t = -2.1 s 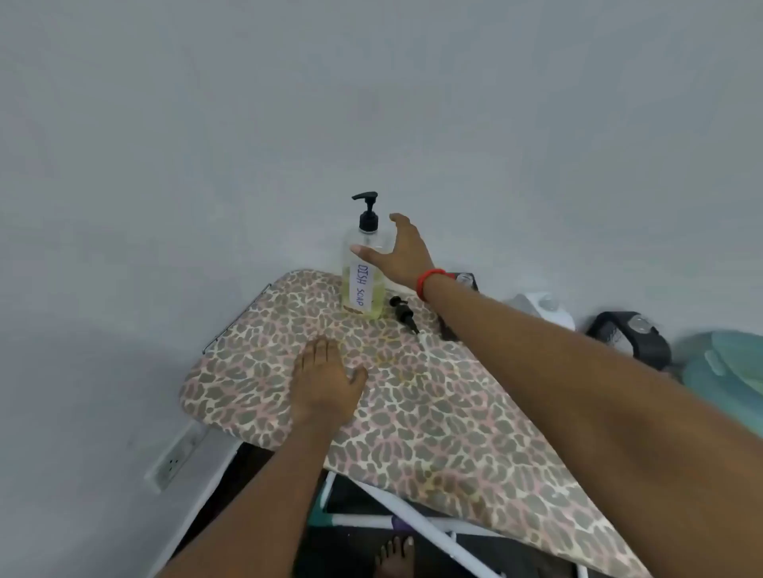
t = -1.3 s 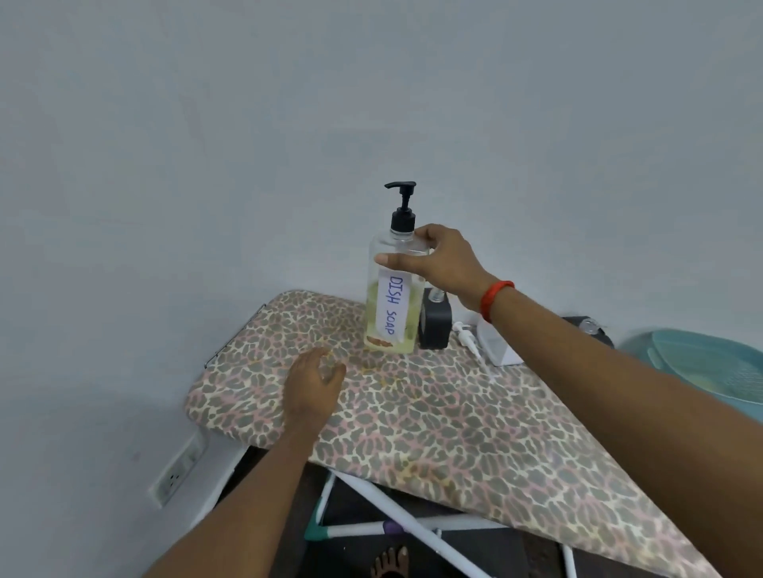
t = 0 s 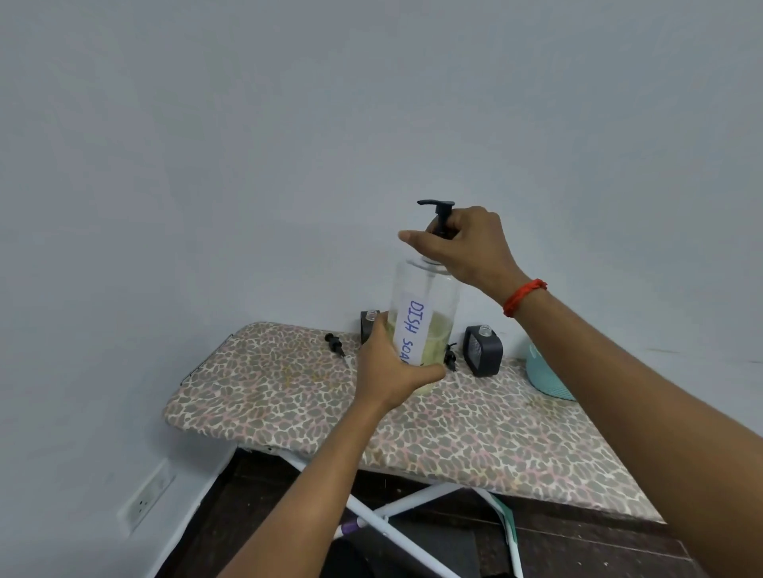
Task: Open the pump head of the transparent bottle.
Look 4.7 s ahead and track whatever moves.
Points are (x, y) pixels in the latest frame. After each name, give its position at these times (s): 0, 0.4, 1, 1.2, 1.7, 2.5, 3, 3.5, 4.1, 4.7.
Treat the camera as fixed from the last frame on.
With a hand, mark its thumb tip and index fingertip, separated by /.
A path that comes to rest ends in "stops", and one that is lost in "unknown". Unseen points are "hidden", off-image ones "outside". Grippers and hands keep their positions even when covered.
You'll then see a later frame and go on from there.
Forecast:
transparent dish soap bottle: (423, 313) (435, 336) (429, 327) (432, 329) (420, 341) (411, 374) (410, 377) (419, 388) (443, 383) (482, 391)
black pump head with long tube: (442, 222) (438, 217) (437, 236) (450, 237) (437, 265) (430, 277) (443, 259) (457, 262) (475, 254) (540, 385)
left hand: (446, 370)/(406, 325) (442, 395)/(439, 340) (448, 377)/(407, 328) (456, 377)/(410, 329) (443, 388)/(401, 345) (427, 428)/(394, 387) (426, 429)/(394, 388) (428, 442)/(398, 396) (462, 432)/(431, 390) (499, 435)/(476, 392)
right hand: (405, 231)/(430, 252) (417, 246)/(416, 241) (437, 240)/(441, 219) (420, 246)/(454, 219) (417, 276)/(432, 277) (418, 291)/(426, 281) (433, 267)/(441, 263) (443, 268)/(453, 265) (466, 268)/(476, 251) (538, 397)/(540, 387)

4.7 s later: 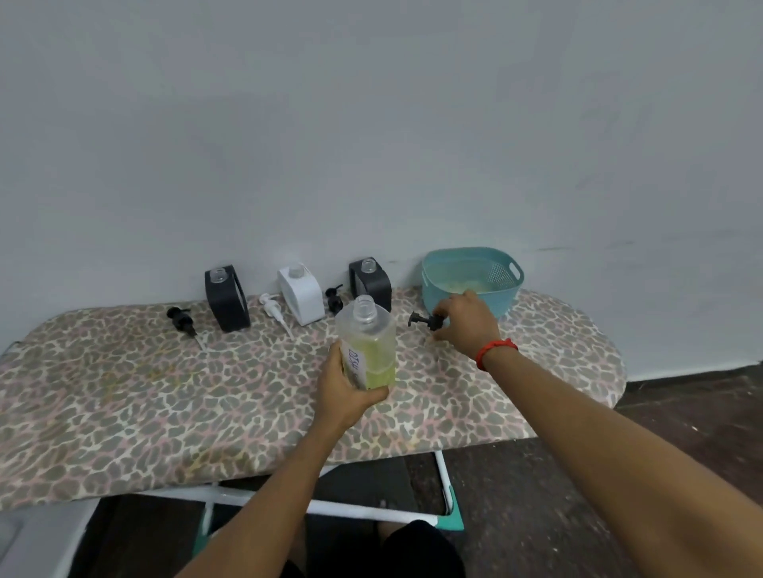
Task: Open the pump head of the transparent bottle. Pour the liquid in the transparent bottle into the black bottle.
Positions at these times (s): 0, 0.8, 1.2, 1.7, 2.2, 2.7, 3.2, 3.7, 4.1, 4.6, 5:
transparent dish soap bottle: (367, 346) (369, 351) (351, 357) (315, 347) (311, 353) (313, 351) (309, 352) (306, 356) (296, 356) (309, 335) (311, 336)
black pump head with long tube: (433, 321) (429, 335) (428, 342) (428, 342) (428, 342) (428, 342) (428, 342) (428, 342) (428, 342) hidden hidden
black square bottle: (227, 299) (227, 299) (227, 299) (227, 299) (227, 299) (225, 299) (230, 333) (240, 373) (241, 372) (248, 374) (250, 375)
left hand: (390, 394)/(359, 349) (308, 390)/(279, 349) (269, 388)/(256, 364) (268, 389)/(254, 365) (228, 348)/(185, 301) (236, 322)/(204, 271) (251, 354)/(208, 308) (263, 398)/(213, 347) (263, 404)/(218, 353) stops
right hand: (432, 335)/(434, 321) (364, 334)/(375, 290) (325, 354)/(335, 301) (292, 325)/(315, 291) (287, 334)/(312, 298) (290, 333)/(315, 300) (284, 336)/(308, 299) (279, 338)/(303, 297) (264, 349)/(291, 298) (290, 359)/(276, 303) (295, 365)/(274, 316)

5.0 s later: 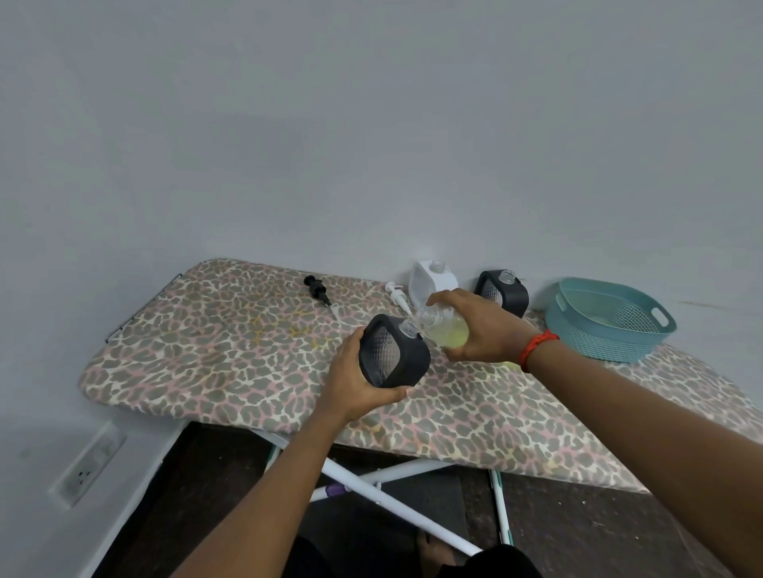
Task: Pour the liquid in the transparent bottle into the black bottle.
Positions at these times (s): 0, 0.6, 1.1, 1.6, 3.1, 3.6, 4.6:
transparent dish soap bottle: (465, 330) (471, 323) (477, 314) (479, 312) (478, 308) (479, 306) (460, 318)
right hand: (444, 355)/(430, 303) (448, 355)/(427, 303) (453, 351)/(431, 303) (457, 352)/(433, 303) (453, 349)/(433, 301) (455, 346)/(432, 300) (441, 337)/(441, 283)

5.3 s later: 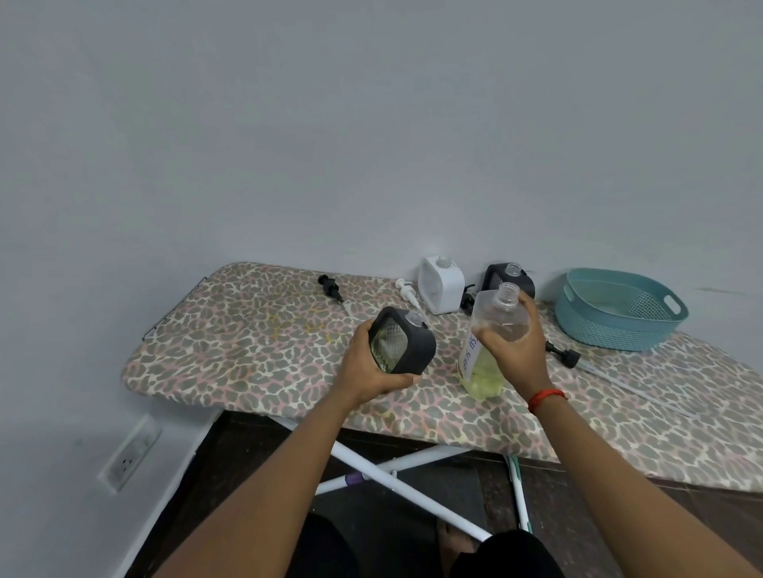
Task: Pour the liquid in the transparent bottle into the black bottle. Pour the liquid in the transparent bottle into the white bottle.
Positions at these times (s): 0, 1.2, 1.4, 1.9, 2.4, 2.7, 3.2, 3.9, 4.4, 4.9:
transparent dish soap bottle: (492, 343) (496, 345) (497, 344) (501, 341) (502, 342) (501, 342) (500, 342) (496, 341) (496, 317) (481, 317)
black square bottle: (402, 342) (386, 321) (384, 298) (379, 273) stops
white square bottle: (440, 285) (440, 285) (440, 285) (440, 285) (440, 285) (442, 283) (443, 282) (405, 337) stops
left hand: (416, 381)/(379, 325) (398, 347)/(380, 323) (394, 323)/(374, 304) (395, 291)/(372, 284) (440, 306)/(402, 270) (466, 308)/(418, 261) (465, 308)/(431, 265) (419, 369)/(392, 310) (412, 375)/(383, 321) (421, 372)/(386, 321)
right hand: (473, 330)/(502, 295) (480, 331)/(512, 297) (479, 333)/(511, 296) (484, 329)/(513, 294) (482, 326)/(522, 288) (483, 327)/(518, 290) (483, 326)/(515, 292) (471, 324)/(514, 286) (463, 328)/(477, 275) (460, 336)/(451, 284)

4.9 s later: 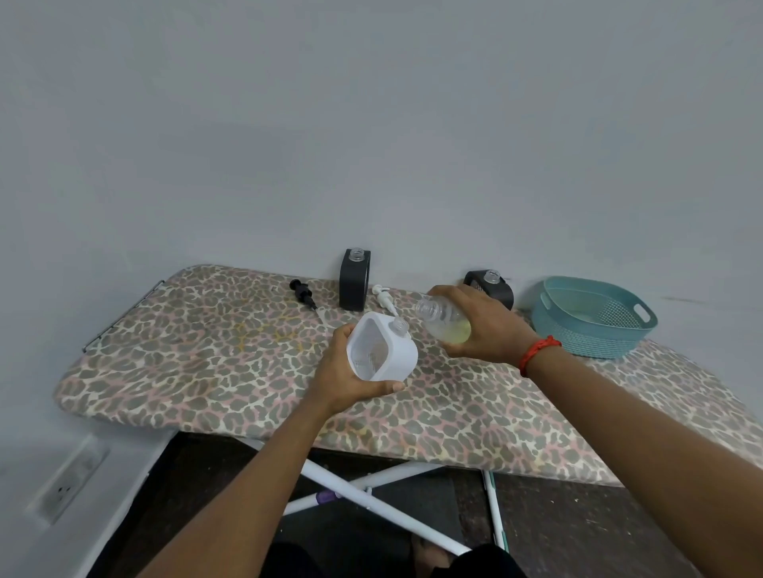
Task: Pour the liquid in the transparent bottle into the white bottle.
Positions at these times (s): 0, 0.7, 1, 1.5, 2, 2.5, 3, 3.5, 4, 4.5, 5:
transparent dish soap bottle: (463, 325) (465, 326) (470, 318) (471, 308) (472, 307) (472, 306) (473, 304) (473, 303) (472, 304) (471, 308) (460, 315)
right hand: (441, 346)/(432, 291) (443, 354)/(423, 300) (449, 351)/(423, 298) (454, 353)/(425, 299) (456, 353)/(427, 299) (457, 352)/(427, 298) (456, 351)/(426, 298) (457, 350)/(426, 298) (456, 349)/(426, 298) (450, 348)/(425, 295) (441, 337)/(441, 283)

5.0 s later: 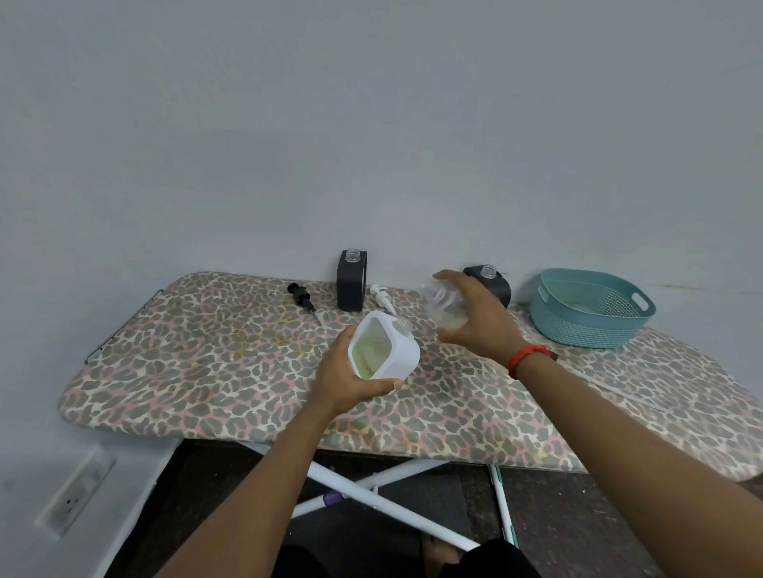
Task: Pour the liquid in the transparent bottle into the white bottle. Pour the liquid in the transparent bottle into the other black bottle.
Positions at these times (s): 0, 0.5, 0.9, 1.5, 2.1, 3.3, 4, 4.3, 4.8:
transparent dish soap bottle: (457, 311) (503, 348) (499, 354) (504, 356) (519, 358) (537, 361) (551, 362) stops
white square bottle: (384, 348) (381, 347) (376, 350) (364, 356) (427, 319) (428, 283) stops
black square bottle: (489, 286) (489, 286) (489, 286) (489, 286) (489, 286) (489, 286) (486, 294) (489, 293) (476, 315)
left hand: (399, 384)/(370, 329) (396, 384)/(360, 333) (395, 386)/(353, 332) (402, 379)/(352, 348) (447, 343)/(424, 331) (497, 318)/(455, 279) (498, 310)/(457, 260) (504, 312)/(467, 269) (506, 336)/(450, 285)
right hand: (439, 333)/(437, 280) (493, 330)/(516, 298) (482, 342)/(516, 302) (485, 344)/(519, 300) (504, 348)/(542, 310) (518, 345)/(557, 308) (528, 352)/(574, 319) (527, 353)/(572, 320) (535, 345)/(584, 305)

